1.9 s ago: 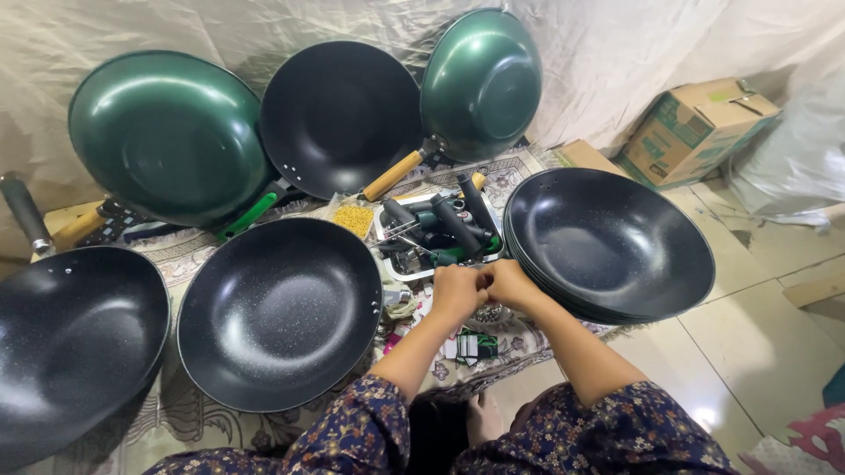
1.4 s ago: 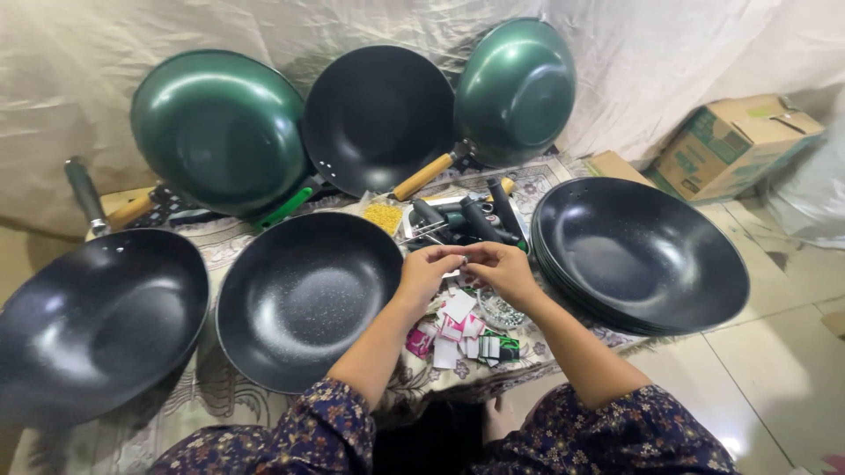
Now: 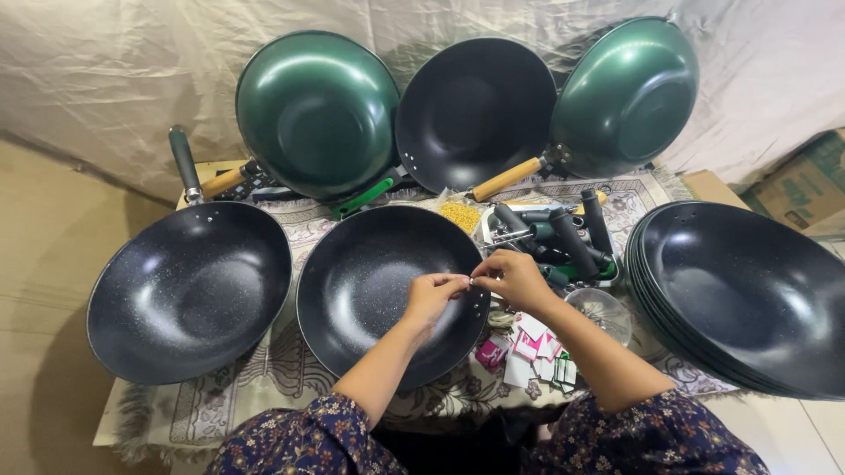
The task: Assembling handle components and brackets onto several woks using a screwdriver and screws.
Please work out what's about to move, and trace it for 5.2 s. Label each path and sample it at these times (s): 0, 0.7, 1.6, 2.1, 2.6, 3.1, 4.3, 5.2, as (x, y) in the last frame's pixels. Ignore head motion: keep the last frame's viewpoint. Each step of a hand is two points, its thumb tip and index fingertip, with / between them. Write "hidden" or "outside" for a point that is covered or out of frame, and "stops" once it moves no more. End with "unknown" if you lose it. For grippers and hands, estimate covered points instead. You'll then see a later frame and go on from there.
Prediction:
small silver screw: (470, 280) hidden (399, 273) (402, 271) (464, 269) (477, 276) (483, 288) hidden
left hand: (471, 282)/(469, 278) (409, 277)/(411, 267) (397, 299)/(394, 281) (399, 283)/(402, 271) (462, 278)/(461, 267) (475, 282)/(473, 276) (474, 296)/(483, 274) (468, 301)/(477, 278)
right hand: (477, 285)/(476, 278) (468, 279)/(465, 275) (406, 279)/(401, 270) (409, 275)/(407, 270) (460, 269)/(463, 266) (476, 277)/(479, 277) (487, 292)/(489, 293) (484, 294)/(493, 298)

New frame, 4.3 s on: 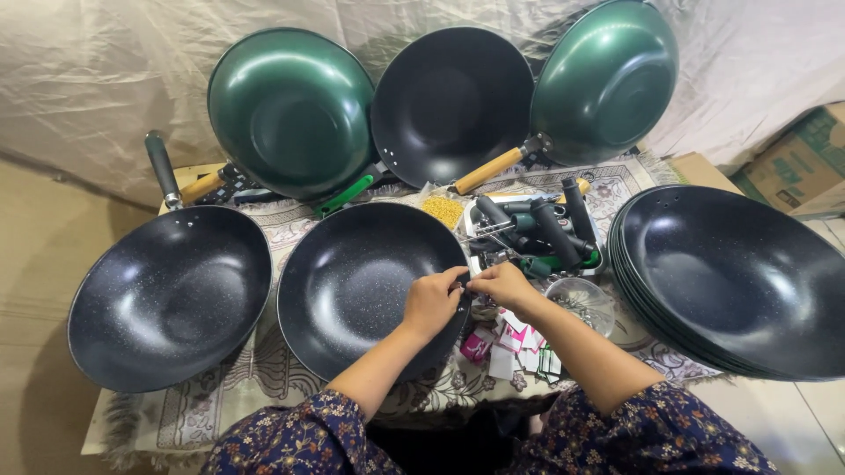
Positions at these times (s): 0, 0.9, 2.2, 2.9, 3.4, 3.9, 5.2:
left hand: (456, 292)/(464, 270) (450, 298)/(459, 274) (496, 283)/(514, 256) (567, 312)/(562, 307) (563, 312)/(558, 308) (465, 309)/(454, 290) (435, 308)/(438, 273)
right hand: (471, 288)/(473, 288) (468, 290)/(477, 293) (568, 292)/(564, 288) (574, 294)/(573, 298) (566, 292)/(569, 297) (549, 281)/(554, 274) (455, 252)/(455, 252)

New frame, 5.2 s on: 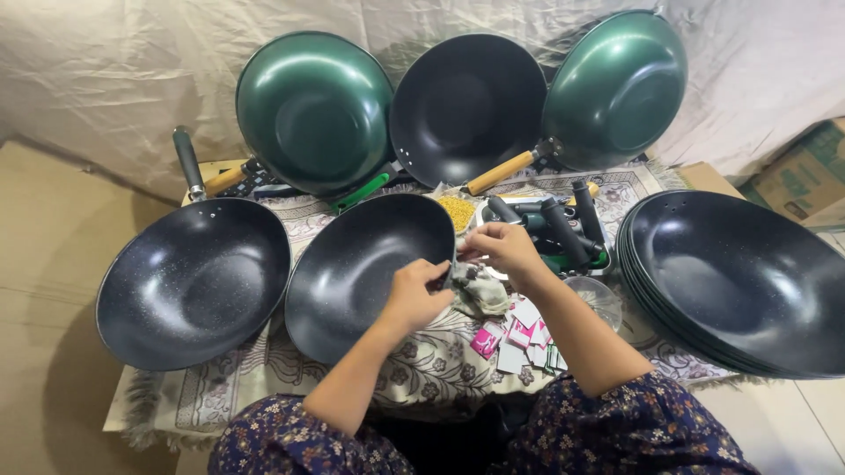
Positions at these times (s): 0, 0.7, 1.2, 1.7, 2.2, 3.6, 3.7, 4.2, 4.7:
left hand: (445, 296)/(448, 264) (403, 294)/(417, 252) (405, 300)/(420, 257) stops
right hand: (466, 243)/(466, 244) (424, 262)/(429, 249) (429, 261)/(428, 248) (438, 255)/(431, 253) (435, 256)/(431, 253) (433, 257)/(432, 245) (432, 259)/(434, 250) (432, 254)/(438, 249) (431, 264)/(432, 249)

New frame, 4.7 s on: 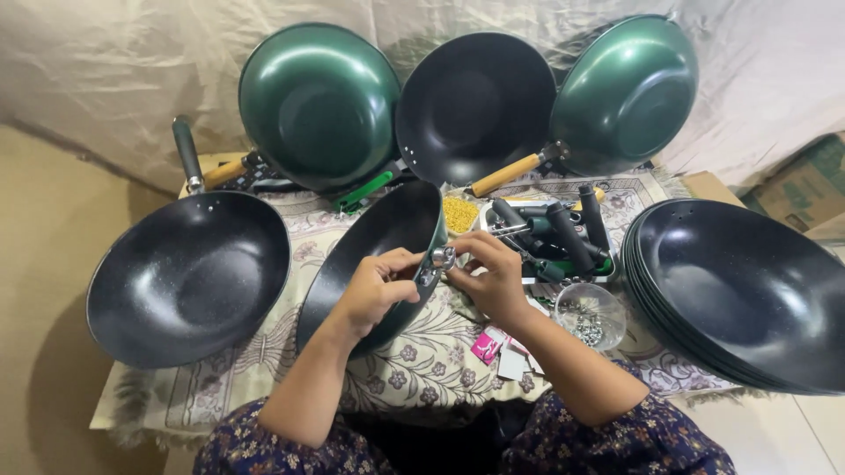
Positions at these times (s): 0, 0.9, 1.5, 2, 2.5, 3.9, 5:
right hand: (441, 261)/(444, 246) (455, 237)/(450, 246) (442, 250)/(442, 246) (441, 251)/(442, 246) (447, 251)/(444, 243) (453, 250)/(446, 248) (448, 262)/(446, 245)

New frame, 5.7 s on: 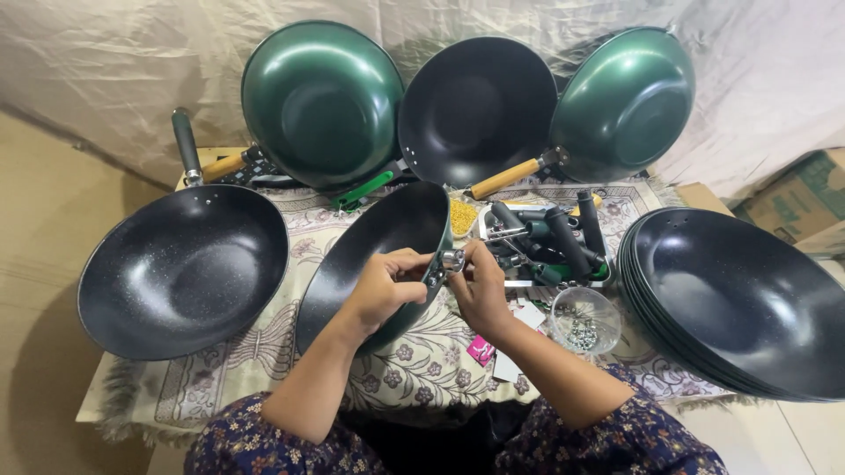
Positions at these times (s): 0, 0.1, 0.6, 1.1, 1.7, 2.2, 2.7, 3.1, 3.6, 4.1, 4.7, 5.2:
left hand: (423, 301)/(441, 260) (424, 301)/(441, 261) (420, 292)/(436, 251) (422, 291)/(434, 250) (423, 296)/(435, 252) (425, 294)/(437, 251) (422, 289)/(424, 232) (421, 290)/(421, 229) (423, 290)/(425, 234) (427, 292)/(433, 244) stops
right hand: (449, 259)/(454, 263) (452, 259)/(456, 265) (439, 263)/(444, 262) (438, 262)/(442, 267) (450, 248)/(446, 248) (444, 250)/(446, 255) (431, 272)/(431, 262) (429, 272)/(434, 267) (430, 272)/(438, 271) (448, 251)/(452, 245) stops

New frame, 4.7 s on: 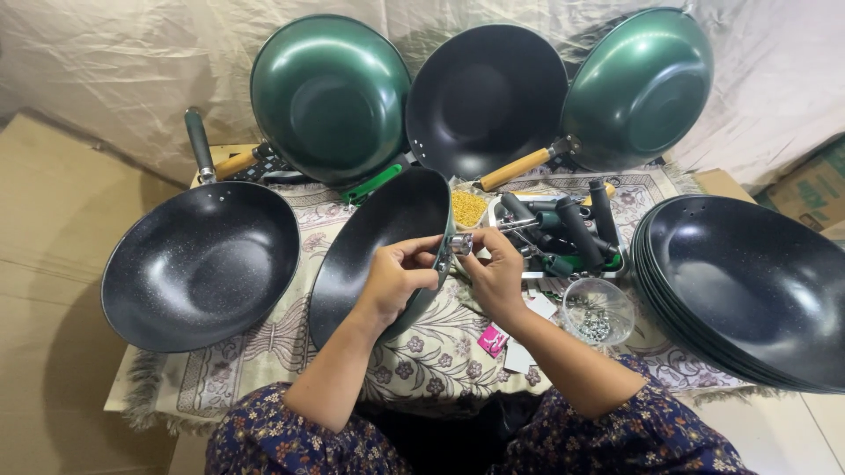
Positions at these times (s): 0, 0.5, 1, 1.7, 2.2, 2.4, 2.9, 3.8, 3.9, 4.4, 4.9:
black wok with green outside and metal bracket: (382, 257) (382, 258) (393, 267) (400, 273) (400, 274) (400, 278) (399, 294) (402, 301) (400, 304) (410, 303) (412, 303)
left hand: (436, 288)/(441, 242) (440, 288)/(444, 241) (466, 294)/(450, 235) (489, 321)/(483, 263) (480, 327)/(494, 278) (480, 340)/(491, 283) (469, 378)/(480, 310) (453, 314)/(447, 273) (422, 289)/(412, 248) (357, 261)/(332, 239) (324, 259)/(325, 260)
right hand: (456, 244)/(460, 241) (457, 247)/(460, 243) (476, 277)/(478, 265) (485, 292)/(485, 284) (475, 310)/(477, 296) (479, 299)/(480, 285) (487, 272)/(486, 243) (484, 277)/(502, 291) (485, 295)/(506, 304) (493, 283)/(507, 291) (499, 301)/(500, 268)

